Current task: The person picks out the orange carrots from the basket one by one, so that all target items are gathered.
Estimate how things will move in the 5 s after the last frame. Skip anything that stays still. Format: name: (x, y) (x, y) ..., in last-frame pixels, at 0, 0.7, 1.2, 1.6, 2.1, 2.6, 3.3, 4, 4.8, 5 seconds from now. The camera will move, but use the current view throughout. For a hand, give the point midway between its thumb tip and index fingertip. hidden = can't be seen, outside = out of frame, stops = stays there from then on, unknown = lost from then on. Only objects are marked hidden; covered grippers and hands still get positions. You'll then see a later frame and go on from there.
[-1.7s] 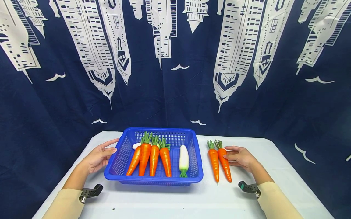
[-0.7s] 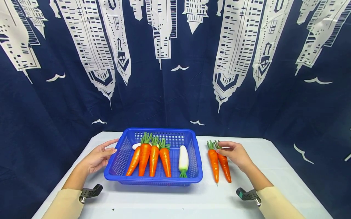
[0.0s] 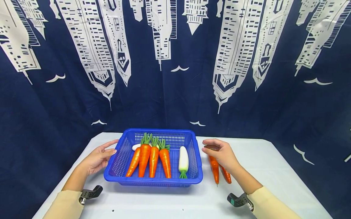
right hand: (206, 146) (189, 149) (181, 150) (174, 149) (169, 146) (167, 150) (166, 154) (165, 156) (166, 152) (166, 150)

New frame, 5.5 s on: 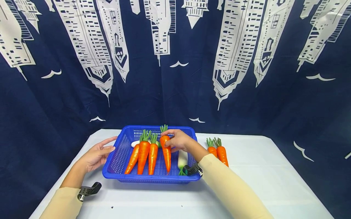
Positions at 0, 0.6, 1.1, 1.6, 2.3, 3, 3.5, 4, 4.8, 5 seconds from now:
orange carrot with green top: (166, 150) (168, 149) (175, 147) (182, 145) (197, 146) (214, 151) (223, 153) (228, 155) (234, 158) (233, 158)
right hand: (166, 141) (169, 139) (178, 137) (186, 133) (202, 133) (219, 137) (226, 141) (231, 144) (235, 149) (234, 149)

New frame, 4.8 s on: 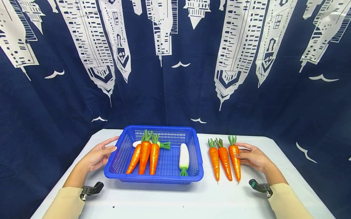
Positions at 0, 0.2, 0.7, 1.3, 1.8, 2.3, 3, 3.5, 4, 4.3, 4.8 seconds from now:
right hand: (236, 149) (236, 149) (235, 151) (236, 151) (236, 151) (237, 151) (238, 149) (234, 145) (223, 145) (215, 144) (200, 147)

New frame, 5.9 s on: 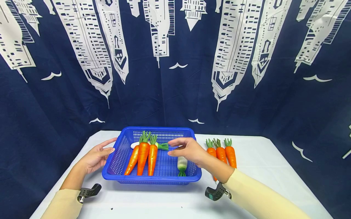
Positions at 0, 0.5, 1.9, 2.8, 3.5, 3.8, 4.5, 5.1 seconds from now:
right hand: (172, 149) (161, 149) (148, 144) (146, 147) (145, 148) (145, 146) (146, 140) (147, 136)

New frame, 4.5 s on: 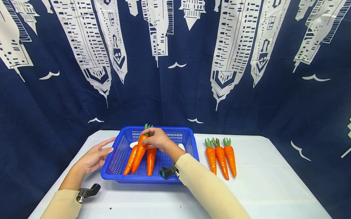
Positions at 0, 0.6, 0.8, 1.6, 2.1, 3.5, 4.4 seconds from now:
orange carrot with green top: (141, 150) (142, 148) (144, 147) (157, 143) (165, 143) (197, 148) (221, 151)
right hand: (144, 139) (146, 136) (148, 135) (161, 131) (169, 130) (201, 135) (225, 138)

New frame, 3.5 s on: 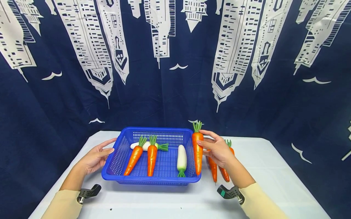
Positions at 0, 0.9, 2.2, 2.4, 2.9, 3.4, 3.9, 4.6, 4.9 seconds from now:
orange carrot with green top: (198, 149) (222, 153) (238, 157) (240, 157) (241, 159) stops
right hand: (202, 136) (226, 140) (240, 146) (242, 146) (242, 148) (242, 151) stops

